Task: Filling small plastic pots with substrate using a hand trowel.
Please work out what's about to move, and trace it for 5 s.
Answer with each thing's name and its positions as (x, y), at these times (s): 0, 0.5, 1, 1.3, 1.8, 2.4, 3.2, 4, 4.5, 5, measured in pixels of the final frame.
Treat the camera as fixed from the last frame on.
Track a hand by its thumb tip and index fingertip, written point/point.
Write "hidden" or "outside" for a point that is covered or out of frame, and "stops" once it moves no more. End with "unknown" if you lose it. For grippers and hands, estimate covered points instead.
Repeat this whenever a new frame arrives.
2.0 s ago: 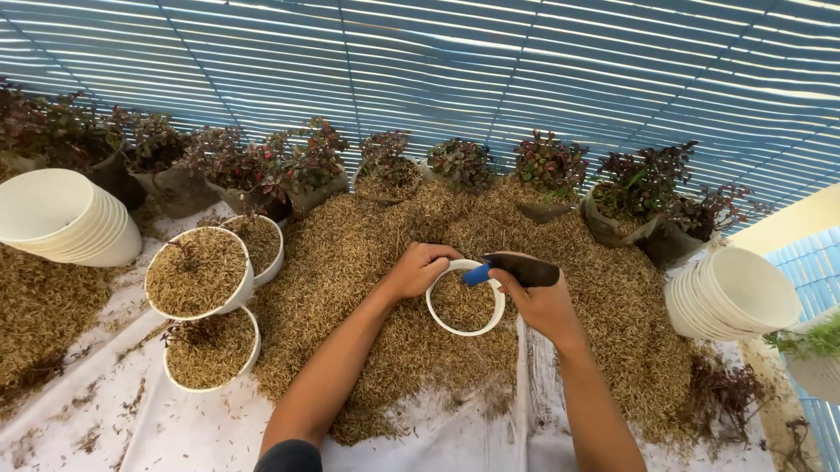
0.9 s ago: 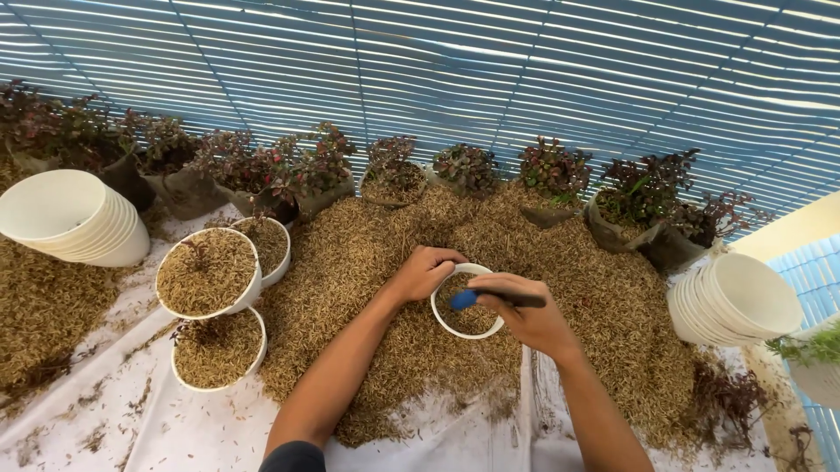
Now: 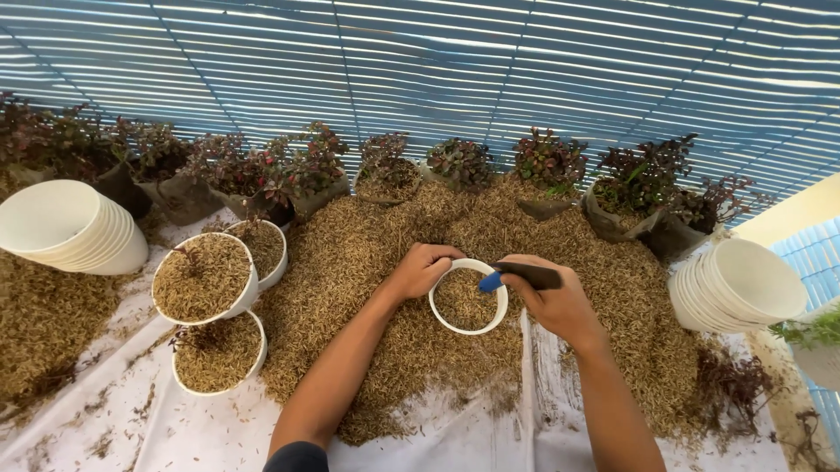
black hand trowel with blue handle: (518, 277) (511, 270) (498, 274) (504, 273) (501, 280) (507, 273) stops
right hand: (505, 277)/(497, 267) (497, 266)/(492, 256) (480, 271)/(473, 263) (494, 265)/(490, 257) (490, 272)/(483, 262) (495, 267)/(488, 257) stops

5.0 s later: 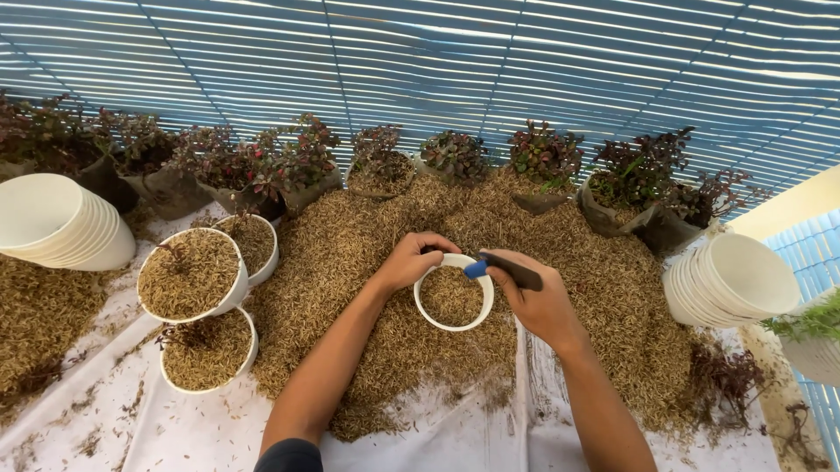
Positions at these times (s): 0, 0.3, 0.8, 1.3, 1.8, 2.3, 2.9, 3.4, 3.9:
right hand: (490, 266)/(483, 252) (492, 269)/(483, 257) (489, 268)/(483, 256) (492, 262)/(492, 264) (484, 276)/(487, 271) (488, 275)/(488, 273) (488, 273)/(492, 272) (483, 274)/(484, 267) (479, 274)/(479, 272)

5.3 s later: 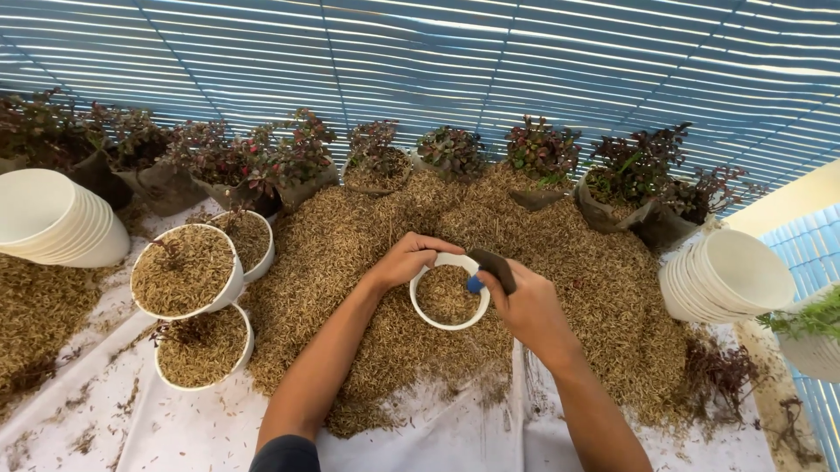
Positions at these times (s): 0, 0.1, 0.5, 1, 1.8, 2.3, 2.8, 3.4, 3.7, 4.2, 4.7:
black hand trowel with blue handle: (490, 271) (488, 273) (489, 274) (488, 275) (494, 282) (485, 303) (493, 284) (495, 275) (498, 270) (497, 269) (489, 277)
right hand: (473, 276)/(481, 273) (474, 271)/(476, 269) (477, 271)/(469, 258) (477, 273)/(478, 267) (481, 282)/(479, 271) (468, 305)/(460, 298) (481, 289)/(478, 284) (482, 275)/(483, 268) (485, 268)/(486, 259) (483, 270)/(493, 281) (476, 274)/(474, 272)

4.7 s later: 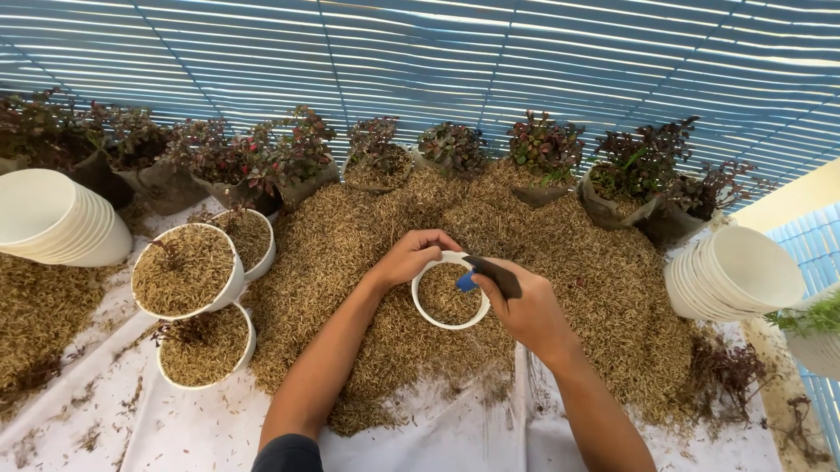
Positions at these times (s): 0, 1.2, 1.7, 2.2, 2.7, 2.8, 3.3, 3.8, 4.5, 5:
black hand trowel with blue handle: (490, 277) (543, 285) (545, 259) (532, 257) (507, 267) (500, 269) (507, 274) (517, 261) (507, 265) (500, 260)
right hand: (476, 274)/(475, 271) (532, 284)/(548, 292) (531, 257)/(556, 262) (520, 252)/(533, 255) (500, 266)/(516, 268) (491, 270)/(510, 269) (488, 276)/(510, 264) (518, 273)/(530, 259) (482, 261)/(487, 284) (478, 253)/(465, 254)

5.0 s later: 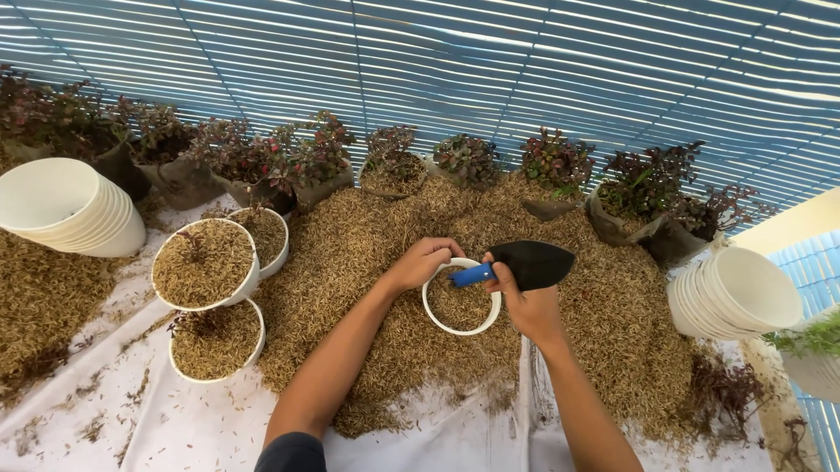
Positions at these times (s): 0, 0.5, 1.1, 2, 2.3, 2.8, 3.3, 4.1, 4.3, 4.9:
black hand trowel with blue handle: (517, 267) (523, 270) (509, 280) (515, 278) (517, 284) (513, 288) (563, 234) (585, 286) (558, 281) (531, 261)
right hand: (495, 260)/(483, 261) (502, 260)/(492, 274) (488, 271)/(487, 287) (504, 271)/(494, 263) (508, 280)/(500, 285) (494, 287)/(494, 296) (565, 249)/(556, 264) (591, 288)/(609, 305) (559, 284)/(577, 306) (522, 256)/(538, 289)

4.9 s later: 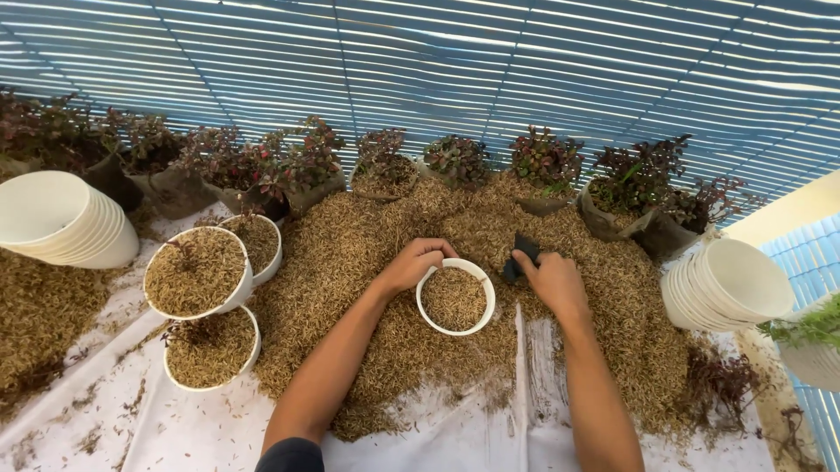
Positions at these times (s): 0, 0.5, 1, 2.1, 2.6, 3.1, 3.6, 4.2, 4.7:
black hand trowel with blue handle: (524, 260) (521, 265) (504, 291) (518, 263) (513, 257) (534, 257) (527, 258) (509, 269) (500, 268)
right hand: (515, 255)/(531, 287) (518, 261)/(542, 294) (498, 289)/(533, 305) (492, 272)/(489, 273) (479, 260)/(471, 254) (503, 257)/(498, 256) (498, 259)/(494, 250) (489, 268)/(474, 265) (461, 269)/(457, 285)

